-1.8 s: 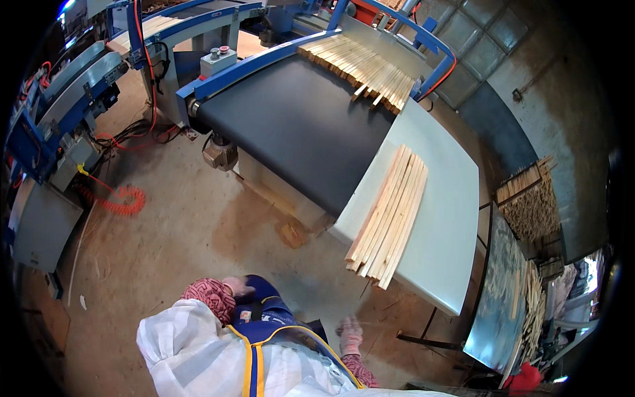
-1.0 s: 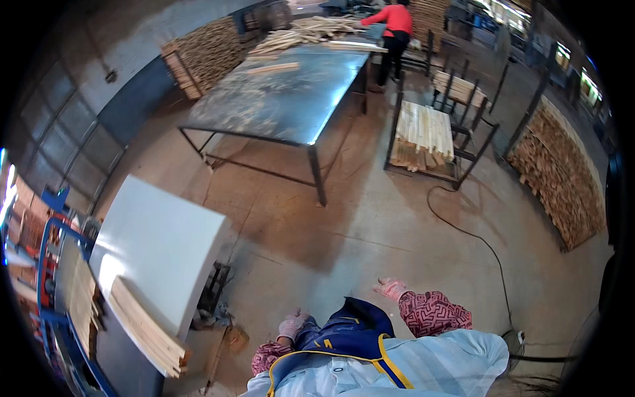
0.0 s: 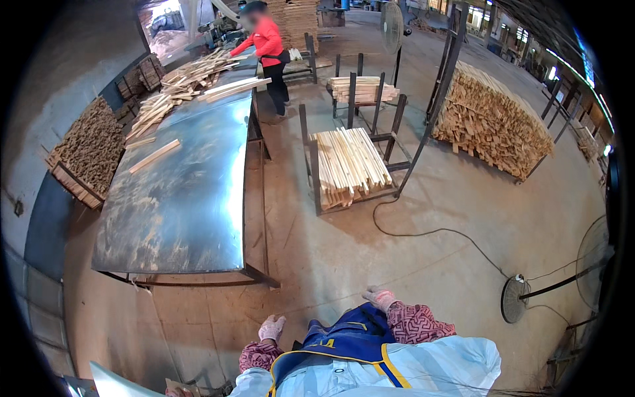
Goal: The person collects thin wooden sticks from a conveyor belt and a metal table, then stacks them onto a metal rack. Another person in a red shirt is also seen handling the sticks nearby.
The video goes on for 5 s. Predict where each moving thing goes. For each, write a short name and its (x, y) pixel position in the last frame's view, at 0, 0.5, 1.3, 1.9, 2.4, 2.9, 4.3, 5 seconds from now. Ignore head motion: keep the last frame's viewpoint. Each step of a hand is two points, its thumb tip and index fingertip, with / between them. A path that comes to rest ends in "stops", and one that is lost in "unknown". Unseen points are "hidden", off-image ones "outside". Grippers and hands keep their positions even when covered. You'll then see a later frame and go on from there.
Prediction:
left hand: (284, 319)/(277, 319) (294, 308)/(290, 316) (269, 246)/(265, 252) (278, 230)/(279, 231) (271, 234)/(272, 233) (274, 231)/(271, 234) (267, 234)/(267, 233) (263, 228)/(256, 239)
right hand: (363, 296)/(367, 293) (371, 258)/(374, 257) (336, 222)/(341, 225) (305, 194)/(311, 197) (326, 203)/(322, 203) (342, 207)/(338, 206) (318, 200)/(324, 203) (327, 204)/(332, 208)

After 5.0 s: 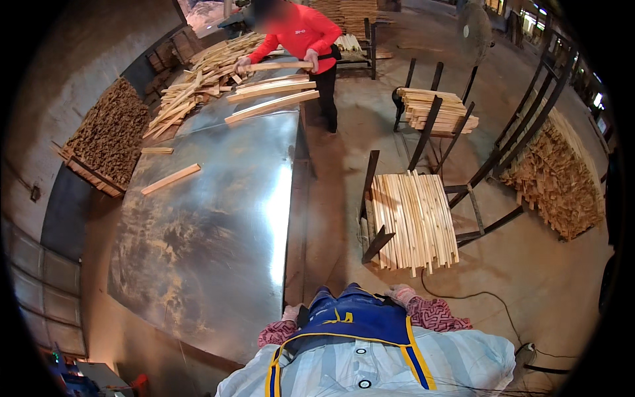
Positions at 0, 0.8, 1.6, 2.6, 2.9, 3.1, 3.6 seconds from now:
left hand: (303, 305)/(293, 310) (303, 307)/(292, 309) (311, 344)/(305, 348) outside outside outside outside
right hand: (384, 293)/(388, 292) (385, 291)/(388, 288) (394, 296)/(393, 291) (315, 362)/(312, 361) outside outside (352, 366)/(351, 362)

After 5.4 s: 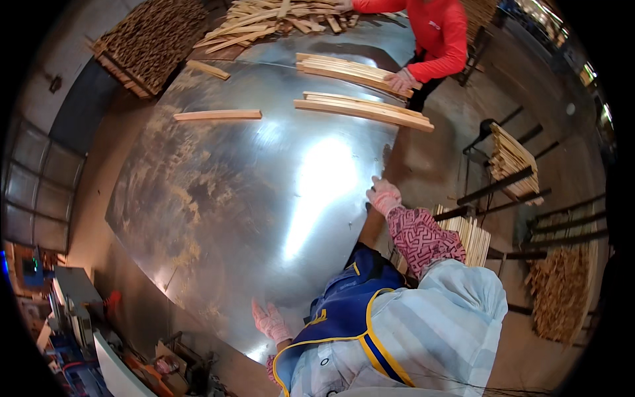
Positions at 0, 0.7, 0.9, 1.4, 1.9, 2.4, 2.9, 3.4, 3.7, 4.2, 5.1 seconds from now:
small bundle of wooden sticks: (364, 109) (354, 121) (326, 147) (266, 236) (369, 270) (442, 354) (473, 374) (494, 282) (478, 267) (478, 273) (478, 273)
left hand: (271, 302)/(256, 296) (300, 254)/(285, 250) (302, 221)/(281, 218) (308, 253)/(279, 228) (361, 287)/(341, 265) (427, 344)/(439, 338) (462, 368)/(474, 371) (445, 336)/(455, 323) (426, 336)/(430, 323) (460, 332)/(463, 320) (518, 333)/(520, 326)
right hand: (368, 193)/(373, 183) (364, 131)/(365, 122) (331, 165)/(336, 161) (305, 274)/(291, 242) (341, 312)/(344, 293) (440, 376)/(453, 363) (461, 391)/(450, 382) (474, 313)/(483, 309) (463, 289)/(474, 288) (453, 338)/(451, 334) (506, 342)/(503, 338)

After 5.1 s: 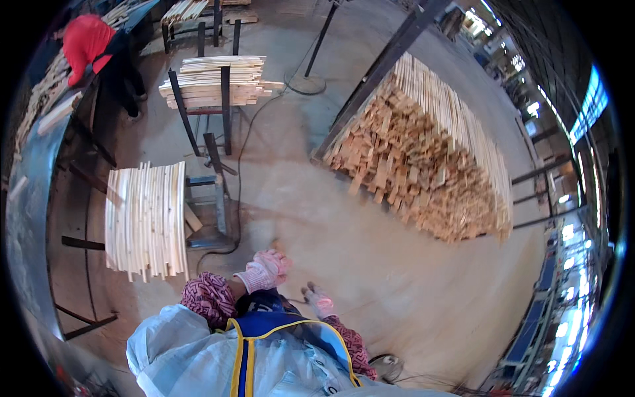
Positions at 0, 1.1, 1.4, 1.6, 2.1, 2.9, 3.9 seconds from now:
medium bundle of wooden sticks: (216, 81) (216, 81) (216, 81) (212, 93) (209, 89) (216, 93) (189, 44)
left hand: (283, 278)/(286, 264) (290, 149)/(285, 145) (267, 114)/(262, 114) (254, 111)/(247, 113) (268, 100)/(261, 106) (225, 100)/(220, 114) (195, 28)/(173, 29)
right hand: (305, 292)/(304, 288) (313, 120)/(312, 120) (274, 92)/(272, 95) (242, 91)/(242, 92) (221, 93)/(219, 95) (225, 89)/(225, 86) (212, 45)/(199, 50)

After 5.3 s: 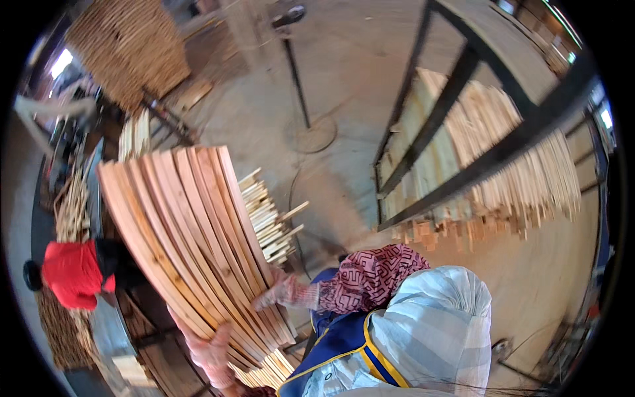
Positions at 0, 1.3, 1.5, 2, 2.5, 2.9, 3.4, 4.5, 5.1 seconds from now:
medium bundle of wooden sticks: (203, 253) (357, 105) (342, 109) (346, 120) (352, 122) (351, 114) (356, 115) hidden hidden
large bundle of wooden sticks: (260, 218) (260, 218) (260, 218) (260, 218) (260, 218) (260, 218) (260, 218) (260, 218) (214, 215)
left hand: (229, 324)/(171, 303) (334, 93)/(300, 75) (336, 119)/(307, 99) (308, 114)/(294, 107) (396, 186)/(379, 138) (347, 198)/(314, 159) (357, 197)/(332, 160) (277, 247)/(264, 253) (217, 240)/(215, 251)
right hand: (252, 296)/(243, 272) (400, 104)/(409, 81) (369, 96)/(361, 82) (366, 98)/(380, 87) (401, 77)/(396, 81) (374, 94)/(382, 90) (391, 93)/(385, 86) (227, 160)/(222, 159) (196, 170)/(196, 164)

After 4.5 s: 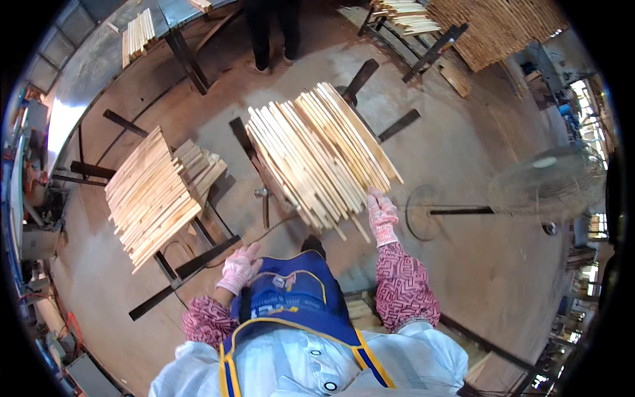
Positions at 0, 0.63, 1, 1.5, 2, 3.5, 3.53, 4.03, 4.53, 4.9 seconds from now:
large bundle of wooden sticks: (320, 155) (320, 148) (319, 146) (312, 148) (316, 156) (350, 110) (351, 108) (355, 96) (398, 86) (408, 42)
left hand: (262, 264)/(256, 246) (275, 183)/(263, 179) (273, 185)/(254, 182) (287, 180)/(263, 177) (275, 191)/(280, 191) (262, 135)/(255, 129) (262, 132)/(255, 126) (265, 112)/(258, 108) (310, 101)/(311, 101) (367, 51)/(374, 52)
right hand: (369, 199)/(371, 191) (361, 146)/(369, 143) (365, 143)/(366, 137) (363, 151)/(363, 139) (371, 154)/(369, 152) (386, 147)/(387, 139) (386, 146)/(387, 138) (392, 134)/(389, 118) (423, 140)/(441, 138) (427, 94)/(441, 101)

